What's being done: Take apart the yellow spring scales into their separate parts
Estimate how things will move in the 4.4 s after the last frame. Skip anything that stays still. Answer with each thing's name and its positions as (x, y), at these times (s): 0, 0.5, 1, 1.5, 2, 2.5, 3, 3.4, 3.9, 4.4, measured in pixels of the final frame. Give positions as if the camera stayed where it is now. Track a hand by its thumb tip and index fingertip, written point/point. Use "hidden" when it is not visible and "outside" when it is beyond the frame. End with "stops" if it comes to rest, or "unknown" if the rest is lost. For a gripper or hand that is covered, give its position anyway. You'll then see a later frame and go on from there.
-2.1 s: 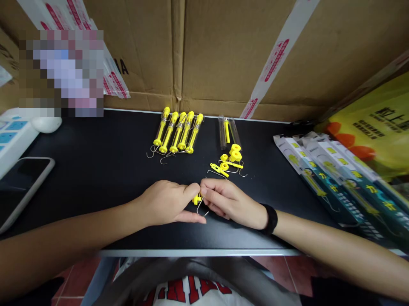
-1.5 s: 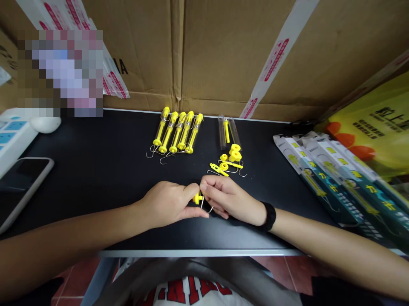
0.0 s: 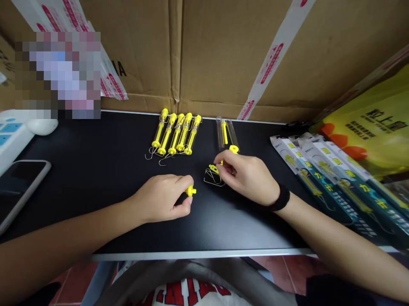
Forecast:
yellow scale rod with spring: (187, 190) (190, 189) (192, 187) (170, 153) (172, 159) (195, 167) (219, 179) (262, 134) (238, 137) (237, 136)
round yellow end cap: (191, 191) (196, 200) (204, 187) (219, 181) (232, 176) stops
left hand: (186, 197)/(187, 193) (194, 201)/(190, 199) (194, 192)/(196, 188) (170, 154)/(179, 161) (173, 160)/(182, 163) (180, 167)/(183, 161) (192, 188)/(190, 184) (194, 190)/(202, 175) (194, 189)/(202, 186) (191, 185)/(198, 182)
right hand: (220, 167)/(217, 166) (201, 200)/(194, 196) (208, 191)/(204, 188) (230, 174)/(233, 174) (228, 174)/(233, 176) (228, 180)/(233, 175) (219, 189)/(217, 184) (260, 117)/(253, 133) (243, 137)/(237, 135) (245, 137)/(243, 134)

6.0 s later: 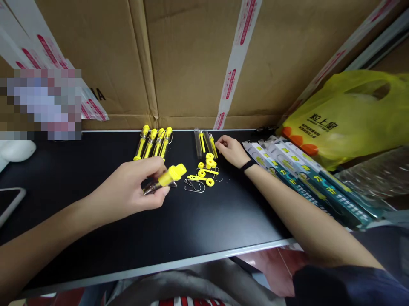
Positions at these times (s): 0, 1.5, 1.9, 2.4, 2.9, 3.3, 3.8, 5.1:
yellow spring scale: (160, 182) (154, 190) stops
small yellow screw knob: (181, 169) (186, 185) stops
left hand: (165, 186)/(160, 184) (173, 193)/(178, 181) stops
right hand: (217, 143)/(217, 147) (184, 185)/(193, 194) (185, 187)/(189, 191) (185, 187)/(188, 191) (186, 186)/(190, 191) (187, 191)/(188, 188) (186, 189)/(188, 190) (186, 188)/(191, 194)

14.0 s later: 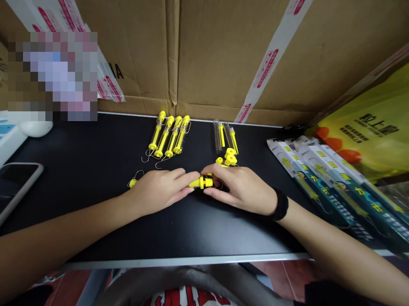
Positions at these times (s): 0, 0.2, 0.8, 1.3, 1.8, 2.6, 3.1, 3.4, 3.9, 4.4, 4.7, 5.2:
yellow spring scale: (172, 183) (172, 183) (172, 183) (172, 183) (172, 183) (172, 183) (171, 183) (170, 183) (171, 183) (172, 183) (180, 182) (185, 179)
small yellow screw knob: (209, 182) (209, 181) (209, 181) (210, 182) (209, 182) (210, 182) (213, 178) (233, 167) (240, 180) hidden hidden hidden
left hand: (190, 188)/(197, 177) (190, 188)/(196, 178) (190, 188)/(196, 178) (190, 188)/(196, 178) (190, 189)/(195, 178) (190, 188)/(196, 177) (190, 188)/(196, 176) (190, 188)/(196, 177) (190, 187)/(196, 175) (190, 189)/(195, 175) (190, 187)/(197, 171) (187, 181)/(196, 169)
right hand: (206, 191)/(204, 178) (208, 186)/(207, 182) (207, 188)/(206, 181) (206, 191)/(205, 178) (208, 188)/(206, 179) (207, 190)/(206, 179) (212, 182)/(212, 175) (230, 169)/(237, 164) (240, 181)/(241, 175) (210, 187)/(211, 176) (208, 186)/(203, 179) (210, 182)/(215, 171)

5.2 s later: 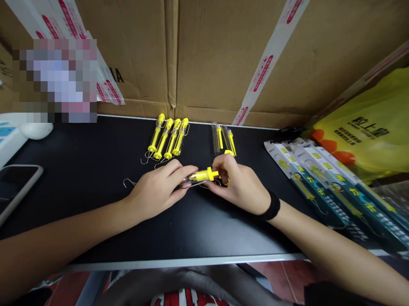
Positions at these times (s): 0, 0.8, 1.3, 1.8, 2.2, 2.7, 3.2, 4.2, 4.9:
yellow spring scale: (184, 180) (178, 179) (177, 182) (170, 186) (168, 185) (172, 182) (174, 191) stops
left hand: (185, 183)/(195, 171) (187, 182)/(197, 163) (189, 185)/(197, 166) (190, 187)/(190, 178) (186, 186)/(187, 177) (188, 184)/(189, 176) (191, 199)/(187, 193) (201, 217)/(183, 200) (201, 212)/(181, 197)
right hand: (208, 183)/(213, 173) (203, 175)/(194, 184) (198, 191)/(198, 193) (197, 196)/(198, 197) (198, 193)/(200, 194) (209, 185)/(209, 183) (207, 192)/(196, 188) (206, 198)/(196, 197) (204, 192)/(196, 194)

